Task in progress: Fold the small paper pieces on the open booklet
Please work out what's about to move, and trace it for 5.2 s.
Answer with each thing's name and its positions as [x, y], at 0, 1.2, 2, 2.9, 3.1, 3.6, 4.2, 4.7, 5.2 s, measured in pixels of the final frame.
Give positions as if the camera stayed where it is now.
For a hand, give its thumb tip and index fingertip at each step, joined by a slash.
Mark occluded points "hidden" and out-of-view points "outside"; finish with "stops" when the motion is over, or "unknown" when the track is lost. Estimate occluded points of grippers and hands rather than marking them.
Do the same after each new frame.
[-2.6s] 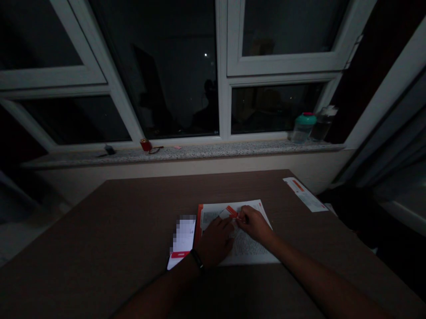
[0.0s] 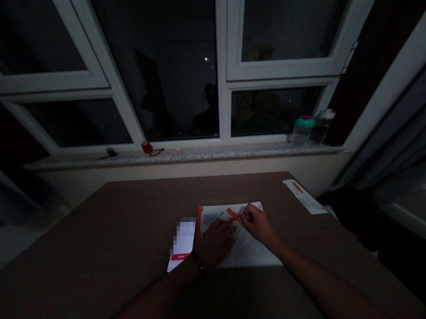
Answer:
right hand: [243, 216]/[246, 219] [240, 227]/[242, 225] [238, 234]/[241, 233] [239, 226]/[243, 226] [235, 230]/[239, 230] [235, 236]/[240, 235] [239, 225]/[242, 227] [237, 230]/[240, 232] [237, 233]/[240, 236]

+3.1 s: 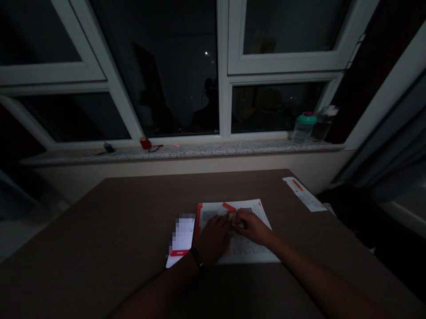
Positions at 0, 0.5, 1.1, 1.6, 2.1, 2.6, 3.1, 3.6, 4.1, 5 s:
right hand: [234, 227]/[238, 227] [235, 233]/[239, 232] [239, 223]/[241, 224] [236, 227]/[239, 229] [236, 230]/[239, 233] [238, 222]/[240, 225] [240, 216]/[242, 219] [239, 218]/[241, 222] [240, 219]/[241, 223] [246, 213]/[247, 215]

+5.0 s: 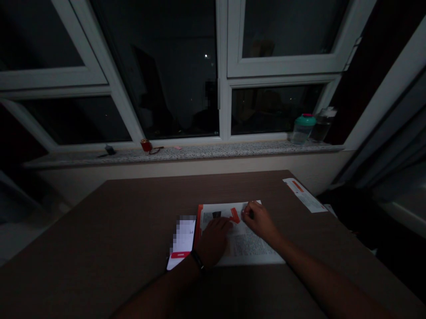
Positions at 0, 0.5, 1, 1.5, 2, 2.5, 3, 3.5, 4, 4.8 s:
small folded printed paper with orange stripe: [228, 218] [233, 219] [225, 216] [226, 216] [237, 215] [232, 221] [231, 218] [231, 220] [233, 221] [231, 216]
left hand: [222, 237]/[234, 227] [229, 240]/[235, 228] [227, 232]/[228, 222] [225, 227]/[229, 223] [239, 247]/[240, 218] [224, 225]/[224, 224] [236, 241]/[241, 229] [228, 233]/[232, 226] [231, 235]/[236, 227] [233, 240]/[240, 226]
right hand: [246, 214]/[247, 216] [250, 214]/[249, 214] [245, 217]/[245, 220] [240, 224]/[238, 224] [243, 221]/[239, 216] [242, 224]/[238, 222] [242, 220]/[239, 221] [245, 229]/[237, 225] [242, 221]/[237, 221] [242, 218]/[237, 209]

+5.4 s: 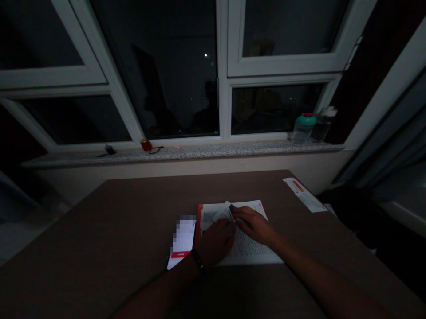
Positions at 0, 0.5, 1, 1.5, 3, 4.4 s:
left hand: [232, 238]/[239, 227] [233, 240]/[237, 236] [234, 244]/[237, 235] [235, 244]/[237, 235] [235, 239]/[234, 223] [229, 236]/[233, 221]
right hand: [239, 222]/[231, 217] [238, 224]/[230, 218] [237, 226]/[230, 219] [237, 226]/[230, 218] [242, 220]/[235, 207] [237, 222]/[233, 217]

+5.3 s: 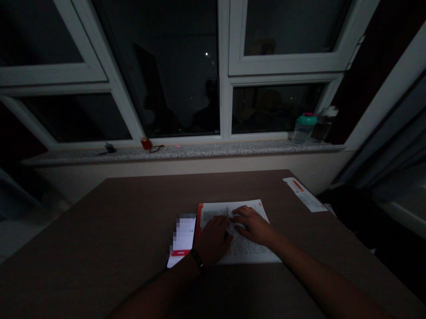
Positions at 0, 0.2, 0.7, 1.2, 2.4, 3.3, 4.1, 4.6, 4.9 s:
left hand: [230, 237]/[232, 225] [230, 236]/[233, 225] [230, 237]/[233, 227] [230, 237]/[233, 228] [231, 239]/[235, 231] [231, 238]/[236, 229] stops

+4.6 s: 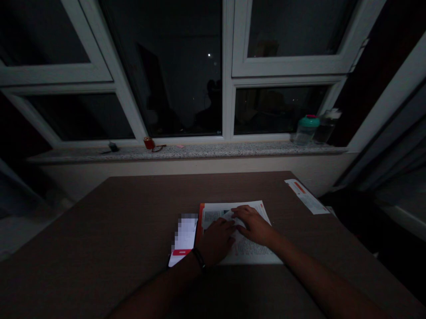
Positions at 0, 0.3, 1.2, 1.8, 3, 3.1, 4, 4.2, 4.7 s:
right hand: [241, 227]/[231, 217] [241, 228]/[233, 222] [241, 227]/[234, 220] [240, 230]/[233, 221] [243, 224]/[231, 215] [243, 223]/[231, 216] [245, 228]/[232, 224] [245, 227]/[235, 225] [247, 231]/[235, 231]

